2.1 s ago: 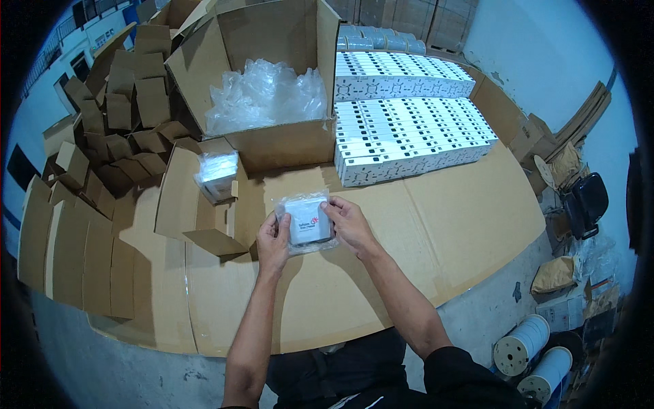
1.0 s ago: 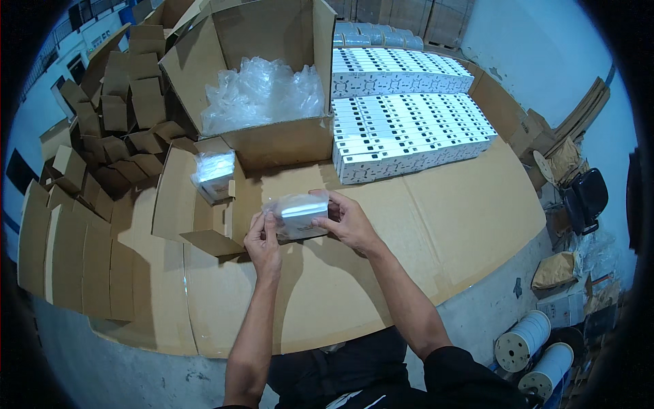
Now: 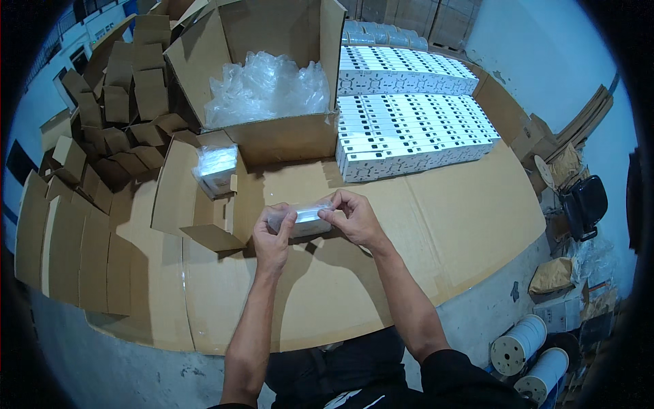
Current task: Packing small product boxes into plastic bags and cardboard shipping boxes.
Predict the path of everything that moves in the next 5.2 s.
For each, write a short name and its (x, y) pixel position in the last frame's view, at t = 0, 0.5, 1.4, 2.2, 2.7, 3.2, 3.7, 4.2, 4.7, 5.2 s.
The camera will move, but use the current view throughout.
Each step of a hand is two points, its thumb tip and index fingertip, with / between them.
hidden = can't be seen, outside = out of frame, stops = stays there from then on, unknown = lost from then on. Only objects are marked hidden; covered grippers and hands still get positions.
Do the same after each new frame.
white product box in clear plastic bag: (309, 220) (307, 219) (310, 219) (304, 218) (281, 164) (220, 162) (216, 176) stops
left hand: (293, 214)/(290, 214) (291, 212)/(285, 214) (304, 226)/(304, 215) (299, 219)/(292, 204) (315, 283)/(301, 254) (312, 284)/(302, 259) (312, 282)/(302, 258) (311, 281)/(300, 257) (307, 257)/(297, 235) (298, 215)/(297, 197)
right hand: (319, 214)/(325, 214) (329, 207)/(328, 182) (323, 218)/(317, 205) (323, 215)/(317, 202) (310, 171)/(310, 159) (249, 161)/(247, 151) (236, 174)/(235, 166) (235, 174)/(234, 171) (255, 195)/(249, 170) (364, 168)/(361, 164)

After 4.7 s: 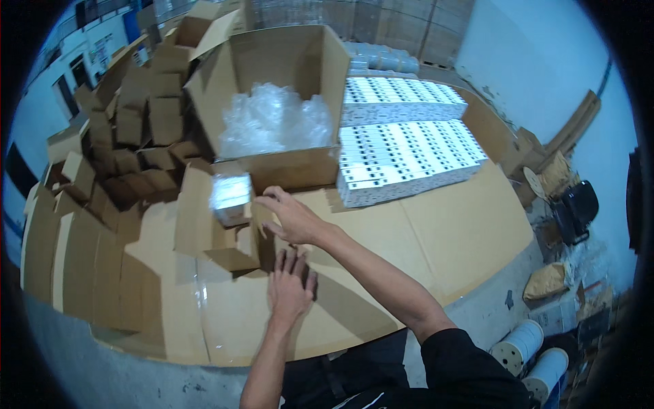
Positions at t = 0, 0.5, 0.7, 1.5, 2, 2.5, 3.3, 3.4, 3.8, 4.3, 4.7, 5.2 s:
white product box with red logo: hidden (345, 114) (345, 114) (342, 111) (348, 122) (360, 166) (311, 210) (311, 214) (310, 223) stops
left hand: (314, 276)/(304, 256) (304, 238)/(303, 221) (305, 238)/(303, 222) (307, 239)/(305, 222) (308, 239)/(306, 222) (303, 224)/(299, 208) (300, 233)/(292, 224) (299, 233)/(289, 222) (295, 238)/(287, 220) (291, 227)/(280, 213) (296, 144)/(288, 138) (264, 110)/(249, 101)
right hand: (267, 220)/(261, 198) (364, 196)/(360, 191) (369, 151)/(364, 142) (352, 119)/(347, 107) (356, 123)/(353, 113) (369, 173)/(368, 159) (324, 227)/(328, 223) (324, 228)/(331, 222) (325, 232)/(332, 221) (335, 243)/(338, 221) (336, 246)/(338, 230) (332, 250)/(334, 233)

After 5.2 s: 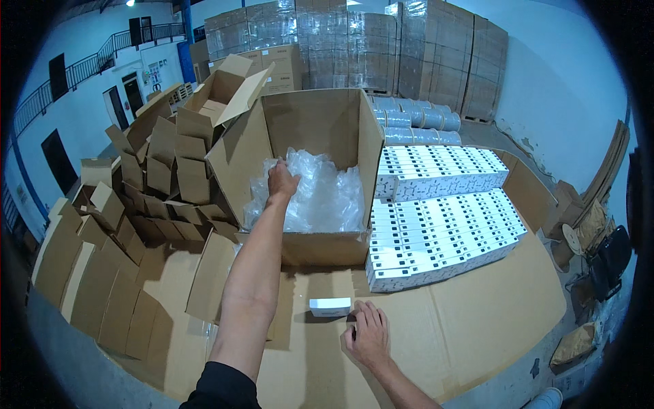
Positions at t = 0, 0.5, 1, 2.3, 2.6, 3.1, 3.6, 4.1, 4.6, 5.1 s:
clear plastic bag: (289, 176) (294, 153) (338, 307) (336, 376) (325, 366) (336, 360) (332, 367) (326, 367) (332, 364) (326, 363)
left hand: (297, 175)/(282, 164) (276, 152)/(272, 149) (307, 299)/(308, 289) (310, 351)/(314, 356) (294, 343)/(300, 349) (307, 366)/(301, 339) (312, 355)/(316, 360) (299, 351)/(307, 347) (330, 371)/(315, 348) (335, 374)/(318, 349)
right hand: (350, 330)/(355, 313) (351, 329)/(355, 311) (375, 324)/(377, 313) (360, 349)/(363, 343) (362, 358)/(364, 336) (360, 361)/(360, 363) (362, 346)/(356, 348) (356, 354)/(352, 357) (350, 349)/(351, 339) (332, 357)/(331, 350)

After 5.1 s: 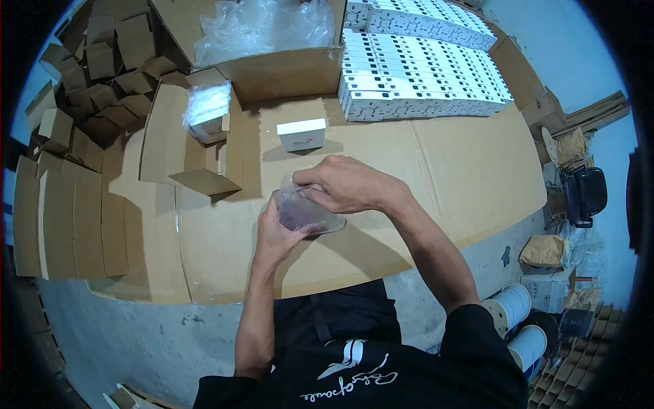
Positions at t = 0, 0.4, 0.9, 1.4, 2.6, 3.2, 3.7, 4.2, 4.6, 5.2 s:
white product box with red logo: (302, 135) (302, 135) (302, 136) (318, 118) (311, 162) (310, 179) (315, 189) (315, 178) (312, 172) (315, 180)
clear plastic bag: (306, 208) (305, 200) (304, 191) (304, 187) (307, 191) (313, 191) (313, 182) (313, 173) (307, 170) (312, 179)
left hand: (317, 222)/(295, 193) (315, 224)/(294, 193) (311, 214)/(292, 190) (309, 209)/(290, 186) (310, 209)/(292, 187) (295, 185)/(294, 180) (289, 178)/(291, 169) (283, 176)/(286, 165) (275, 172)/(273, 156) (302, 182)/(300, 176)
right hand: (313, 196)/(310, 189) (316, 159)/(298, 136) (324, 144)/(321, 121) (339, 129)/(345, 112) (334, 153)/(339, 141) (329, 154)/(328, 142) (331, 165)/(323, 160) (333, 160)/(329, 143) (325, 180)/(329, 146) (332, 176)/(329, 173)

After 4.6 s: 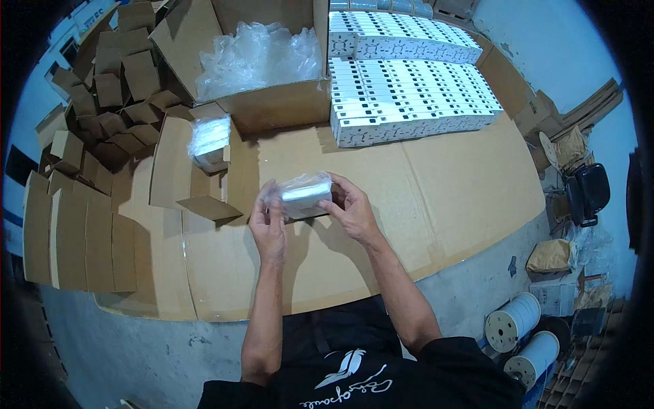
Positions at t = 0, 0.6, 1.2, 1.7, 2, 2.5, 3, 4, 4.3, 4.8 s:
white product box with red logo: (307, 197) (309, 205) (309, 202) (312, 204) (310, 203) (310, 204) (212, 134) (215, 158) (216, 158) (209, 163)
clear plastic bag: (302, 195) (307, 204) (307, 201) (312, 204) (309, 203) (308, 204) (208, 134) (212, 157) (213, 156) (208, 162)
left hand: (272, 199)/(271, 184) (298, 207)/(296, 201) (289, 189)/(286, 194) (307, 205)/(305, 189) (308, 207)/(302, 186) (303, 207)/(296, 185) (309, 258)/(295, 230) (309, 256)/(295, 229) (308, 246)/(295, 220) (299, 201)/(291, 179)
right hand: (319, 204)/(322, 173) (325, 200)/(322, 198) (324, 202)/(318, 189) (321, 203)/(316, 191) (326, 200)/(319, 180) (324, 197)/(318, 186) (241, 137)/(241, 123) (230, 153)/(225, 147) (228, 156)/(225, 148) (334, 107)/(329, 97)

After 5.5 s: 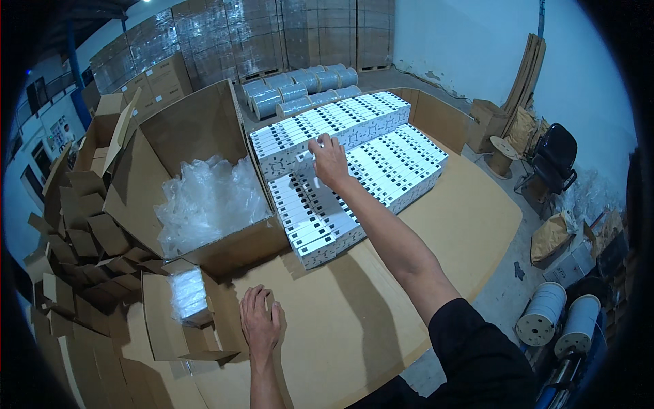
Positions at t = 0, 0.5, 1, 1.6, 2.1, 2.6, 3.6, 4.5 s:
white product box with red logo: (311, 161) (317, 182) (278, 308) (273, 290) (273, 293) stops
clear plastic bag: hidden hidden hidden hidden hidden hidden (224, 172) (250, 295)
left hand: (275, 305)/(269, 293) (273, 300)/(263, 285) (248, 300)/(263, 298) (265, 305)/(253, 293) (267, 307)/(252, 293) (246, 289)/(235, 278) (228, 167)/(223, 166) (233, 296)/(232, 288)
right hand: (319, 157)/(310, 148) (329, 186)/(321, 171) (293, 304)/(280, 294) (294, 290)/(292, 278) (296, 294)/(293, 280) (309, 304)/(303, 284) (304, 307)/(303, 287) (307, 325)/(307, 301)

